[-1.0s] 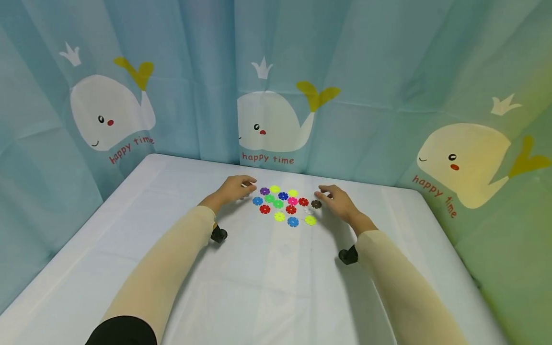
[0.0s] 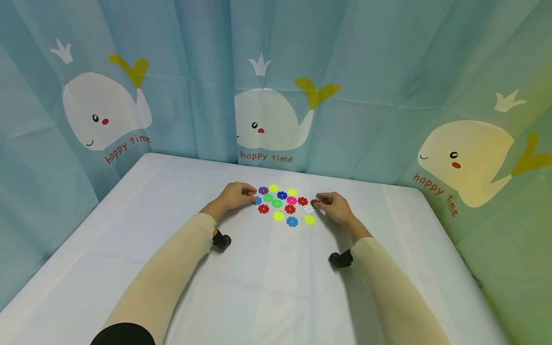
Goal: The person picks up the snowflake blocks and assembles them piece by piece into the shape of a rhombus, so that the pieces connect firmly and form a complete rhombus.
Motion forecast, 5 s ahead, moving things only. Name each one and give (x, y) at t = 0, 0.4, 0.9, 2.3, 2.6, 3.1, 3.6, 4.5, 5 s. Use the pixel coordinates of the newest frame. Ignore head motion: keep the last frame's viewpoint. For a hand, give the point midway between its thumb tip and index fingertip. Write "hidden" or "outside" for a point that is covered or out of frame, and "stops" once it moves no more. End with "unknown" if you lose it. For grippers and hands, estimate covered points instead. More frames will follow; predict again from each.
light blue snowflake block: (257, 200) (257, 200) (257, 200) (259, 205) (263, 208) (269, 212) (272, 216) (277, 219) (282, 219)
dark brown snowflake block: (315, 203) (314, 202) (316, 203) (312, 209) (311, 211) (308, 214) (303, 216) (294, 219) (290, 218)
left hand: (267, 195) (268, 198) (267, 199) (269, 202) (273, 205) (280, 210) (284, 213) (291, 215) (295, 214)
right hand: (327, 200) (326, 202) (327, 201) (326, 207) (324, 210) (320, 215) (315, 217) (306, 219) (303, 218)

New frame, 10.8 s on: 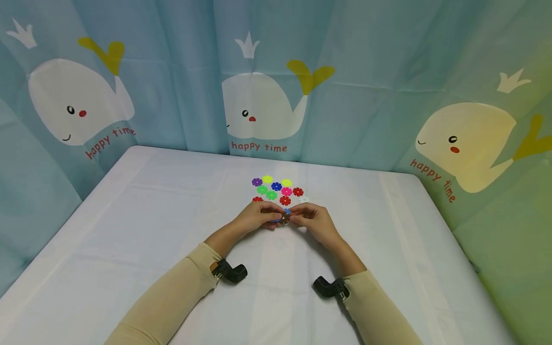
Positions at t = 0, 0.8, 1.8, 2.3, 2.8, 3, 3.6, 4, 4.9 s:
right hand: (301, 215) (321, 206) stops

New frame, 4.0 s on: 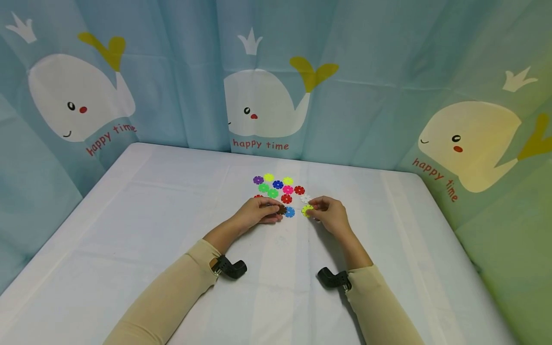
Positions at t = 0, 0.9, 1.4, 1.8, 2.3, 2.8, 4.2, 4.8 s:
light blue snowflake block: hidden (273, 216) (273, 209) (272, 209) (271, 209) (277, 217) (274, 204) (274, 206)
neon yellow snowflake block: (308, 210) (307, 209) (303, 210) (300, 211) (294, 211) stops
right hand: (320, 208) (319, 206) (316, 207) (312, 207) (307, 208) stops

